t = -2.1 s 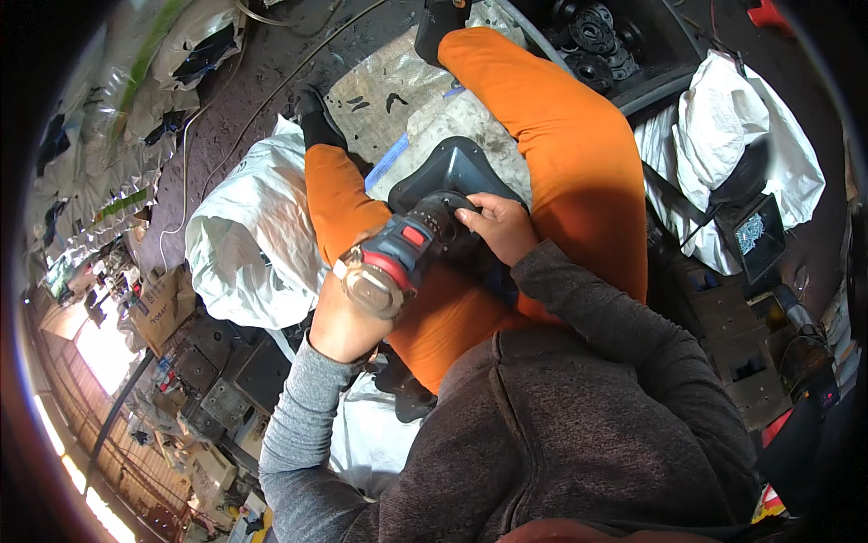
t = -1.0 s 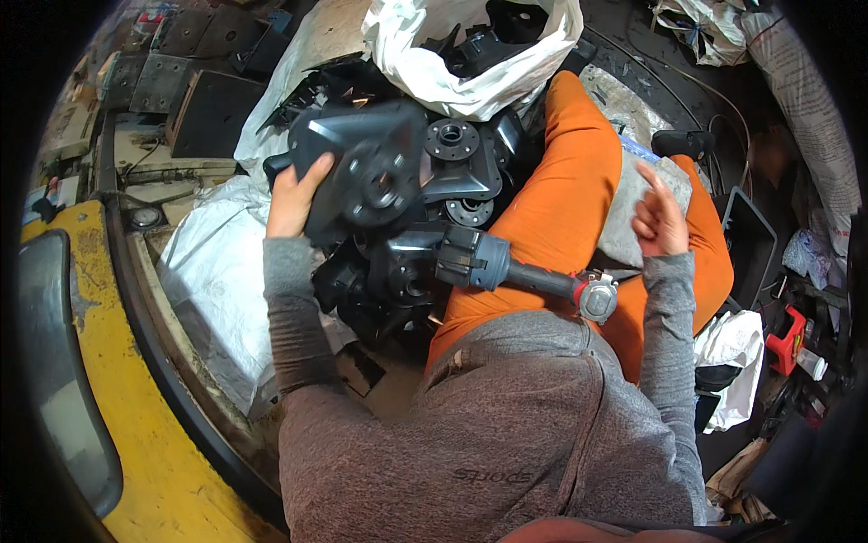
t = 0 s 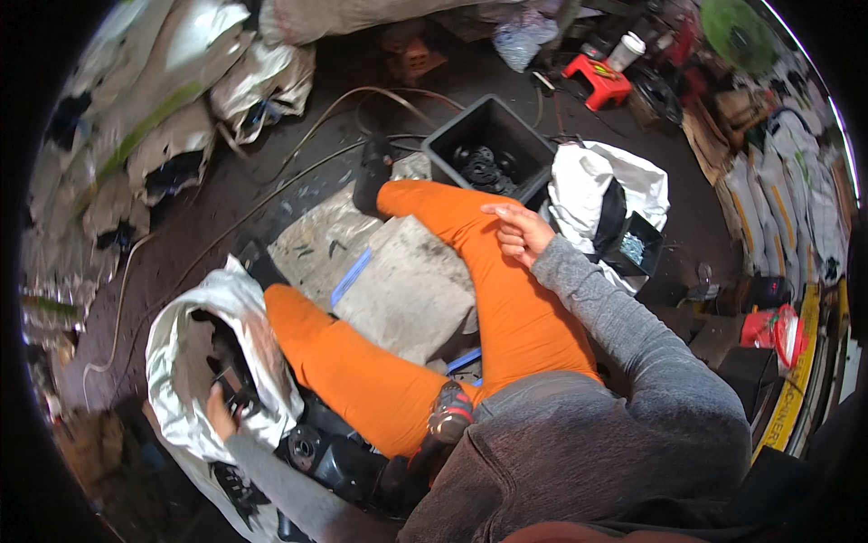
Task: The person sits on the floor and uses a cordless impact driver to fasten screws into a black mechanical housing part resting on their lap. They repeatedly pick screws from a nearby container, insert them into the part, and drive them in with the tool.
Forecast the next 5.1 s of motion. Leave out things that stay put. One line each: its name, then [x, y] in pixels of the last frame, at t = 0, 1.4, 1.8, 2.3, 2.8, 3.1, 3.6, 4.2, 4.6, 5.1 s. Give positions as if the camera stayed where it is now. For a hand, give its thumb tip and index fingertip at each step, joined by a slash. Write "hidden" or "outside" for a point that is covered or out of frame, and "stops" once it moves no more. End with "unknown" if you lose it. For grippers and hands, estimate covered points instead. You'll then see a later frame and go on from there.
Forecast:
cordless drill driver: [434, 437] [436, 432] [444, 421] [375, 445] [398, 425] [401, 435] [381, 446] [352, 410] [333, 374] [309, 360]
black horn housing with flange: [233, 380] [391, 305] stops
left hand: [211, 386]/[220, 386] [443, 454]/[419, 417] [446, 446]/[422, 410] [427, 464]/[374, 432] [443, 442]/[422, 415] [446, 452]/[423, 418] [426, 462]/[405, 436] [390, 418]/[382, 398] [363, 387]/[357, 363] [350, 379]/[338, 359]
right hand: [501, 208]/[488, 208] [437, 309]/[414, 296] [431, 301]/[409, 297] [444, 283]/[411, 259] [459, 336]/[412, 290] [472, 350]/[408, 311] [441, 328]/[429, 353] [428, 293]/[425, 297] [400, 295]/[401, 295] [394, 292]/[393, 293]

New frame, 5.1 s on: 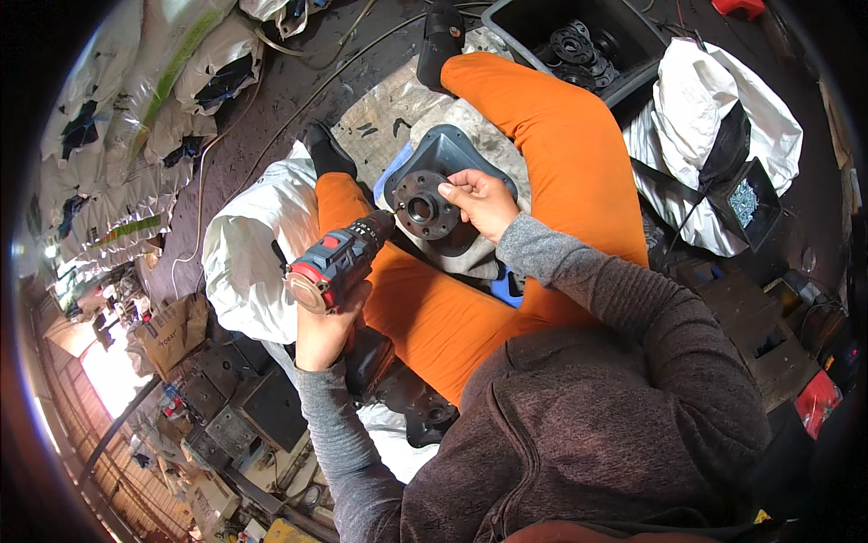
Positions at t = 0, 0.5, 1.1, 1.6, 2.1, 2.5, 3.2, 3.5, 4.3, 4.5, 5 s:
cordless drill driver: [336, 263] [333, 260] [358, 254] [368, 249] [398, 342] [409, 349] [363, 348] [351, 331] [356, 245] [368, 229] [385, 245]
left hand: [364, 292]/[356, 269] [358, 291]/[350, 265] [367, 289]/[360, 266] [374, 279]/[369, 257] [424, 367]/[416, 347] [435, 376]/[432, 354] [402, 372]/[389, 356] [384, 349]/[377, 336] [382, 281]/[367, 249] [374, 273]/[369, 241] [394, 277]/[386, 227]
right hand: [437, 189]/[440, 188] [433, 190]/[438, 190] [451, 190]/[462, 186] [451, 185]/[461, 181] [509, 238]/[481, 161] [519, 269]/[452, 212] [457, 144]/[452, 137] [440, 163]/[446, 171] [443, 169]/[441, 176] [444, 168]/[440, 177] [452, 173]/[440, 165]

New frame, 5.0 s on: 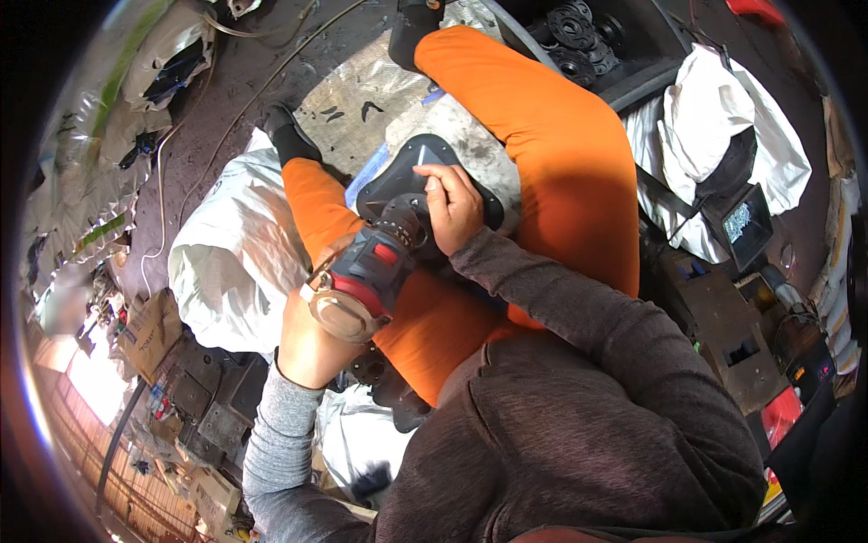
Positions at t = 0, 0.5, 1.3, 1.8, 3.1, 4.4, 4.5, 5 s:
cordless drill driver: [366, 276] [332, 310] [414, 347] [396, 379] [396, 380] [410, 400] [388, 394] [349, 333]
black horn housing with flange: [425, 197] [425, 209] [428, 217] [428, 217] [428, 217] [428, 217] [428, 217] [419, 201]
few small silver screws: hidden hidden [722, 182] [720, 203] [522, 289] [495, 265] [493, 234] [434, 181]
left hand: [378, 309]/[366, 257] [361, 343]/[360, 317] [428, 369]/[414, 358] [420, 388]/[420, 376] [423, 397]/[417, 383] [429, 403]/[406, 377] [412, 396]/[394, 376] [370, 350]/[367, 332]
right hand: [435, 178]/[422, 168] [427, 167]/[424, 155] [718, 189]/[721, 182] [726, 213]/[721, 209] [529, 294]/[526, 287] [502, 270]/[495, 267] [494, 241]/[488, 242] [430, 194]/[432, 193]

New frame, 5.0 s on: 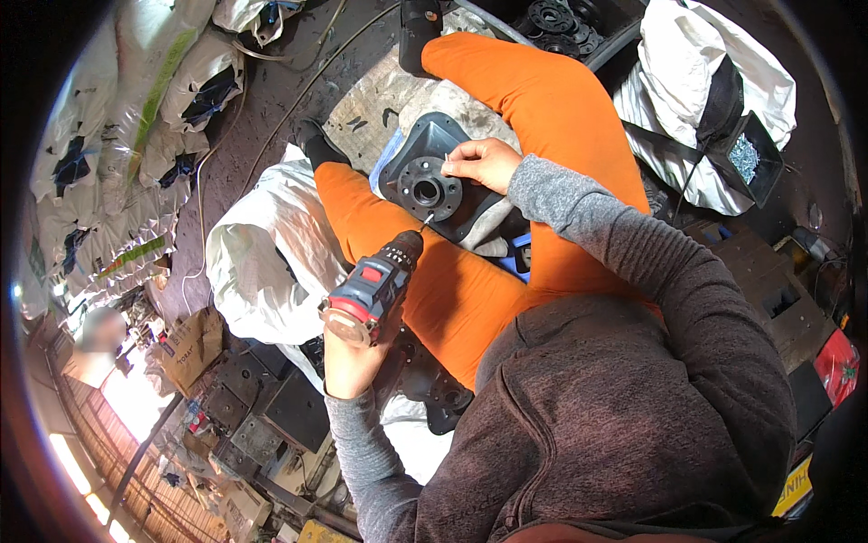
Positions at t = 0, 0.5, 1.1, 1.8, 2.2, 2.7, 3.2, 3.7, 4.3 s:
cordless drill driver: [369, 292] [383, 284] [381, 272] [430, 318] [427, 317] [413, 303] [394, 268] [413, 282] [450, 278]
few small silver screws: [445, 159] [442, 168] [440, 171] [479, 207] [472, 198] [454, 204] hidden hidden hidden
left hand: [389, 310]/[386, 291] [393, 308]/[382, 255] [395, 298]/[389, 268] [454, 340]/[428, 292] [446, 335]/[422, 291] [430, 327]/[415, 286] [412, 286]/[407, 260] [430, 301]/[406, 231] [452, 322]/[440, 275]
right hand: [441, 169]/[445, 172] [440, 177]/[446, 180] [439, 176]/[446, 178] [486, 192]/[475, 201] [477, 195]/[463, 201] [457, 200]/[436, 205] [470, 188]/[463, 192] [442, 175]/[438, 178] [451, 155]/[451, 152]

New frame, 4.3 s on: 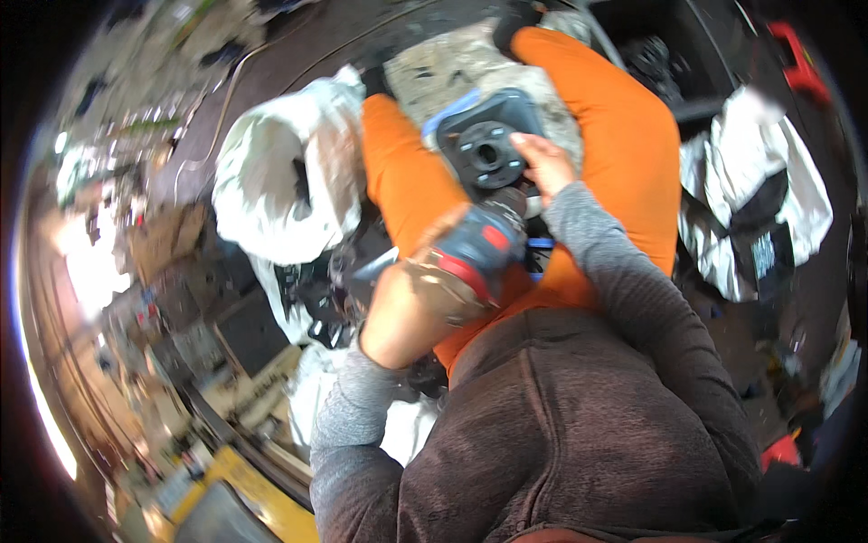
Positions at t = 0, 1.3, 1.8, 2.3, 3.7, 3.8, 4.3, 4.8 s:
cordless drill driver: [475, 251] [457, 314] [457, 314] [457, 314] [457, 314] [457, 314] [457, 314] [453, 305]
black horn housing with flange: [488, 144] [404, 281] [404, 281] [404, 281] hidden hidden hidden hidden
black plastic horn housing: hidden [350, 327] [335, 306] [310, 270] hidden hidden hidden hidden
black square horn housing: hidden hidden hidden hidden [524, 134] [519, 142] [509, 148] [509, 148]
black round flange ring: hidden hidden hidden hidden hidden [668, 57] [506, 163] [495, 146]
open white woven sack: [287, 174] [307, 171] [294, 173] [293, 161] [301, 153] stops
left hand: [470, 293]/[479, 242] [394, 320]/[362, 310] [389, 307]/[363, 286] [290, 181]/[292, 176] [503, 160]/[515, 118] [503, 163]/[509, 127] [430, 191]/[415, 166] [409, 290]/[427, 274]
right hand: [515, 138]/[512, 136] [353, 105]/[358, 91] [346, 117]/[317, 104] [335, 156]/[277, 111] [681, 69]/[685, 70] [683, 59]/[690, 57] [522, 147]/[533, 153] [606, 142]/[614, 112]

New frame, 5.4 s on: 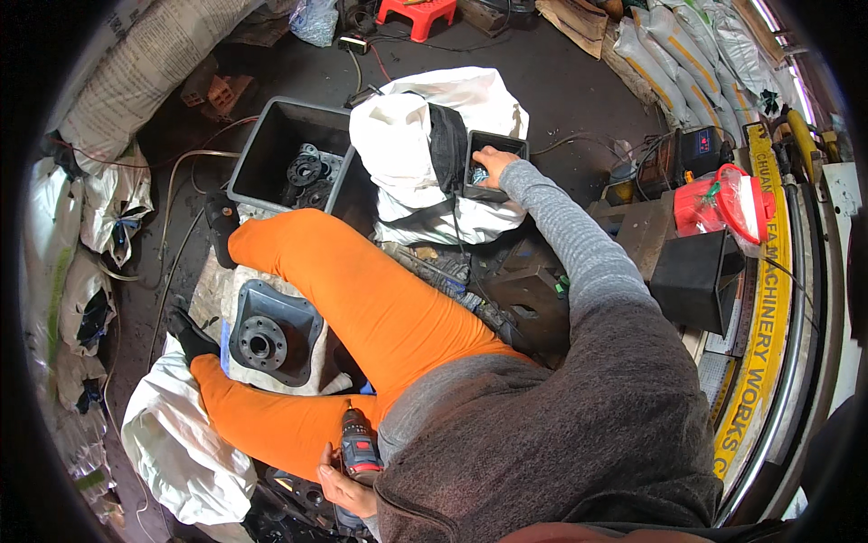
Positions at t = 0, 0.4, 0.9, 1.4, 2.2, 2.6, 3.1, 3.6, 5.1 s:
cordless drill driver: [358, 448] [361, 448] [359, 446] [360, 448] [358, 452] [355, 453] [323, 472] [324, 458] [298, 461]
handful of silver screws: hidden [485, 170] [503, 157] [518, 154] [526, 145] [516, 154] [469, 152] [296, 313] hidden
left hand: [321, 467]/[330, 448] [322, 465]/[329, 446] [320, 462]/[329, 445] [351, 466]/[328, 447] [376, 472]/[326, 442] [373, 470]/[328, 442] [358, 482]/[315, 460] [356, 463]/[276, 439] [338, 477]/[252, 454]
right hand: [480, 185]/[475, 160] [483, 180]/[479, 162] [501, 144]/[496, 148] [520, 137]/[506, 138] [534, 132]/[524, 120] [526, 143]/[517, 128] [479, 132]/[463, 118] [281, 277]/[265, 291] [268, 329]/[265, 346]

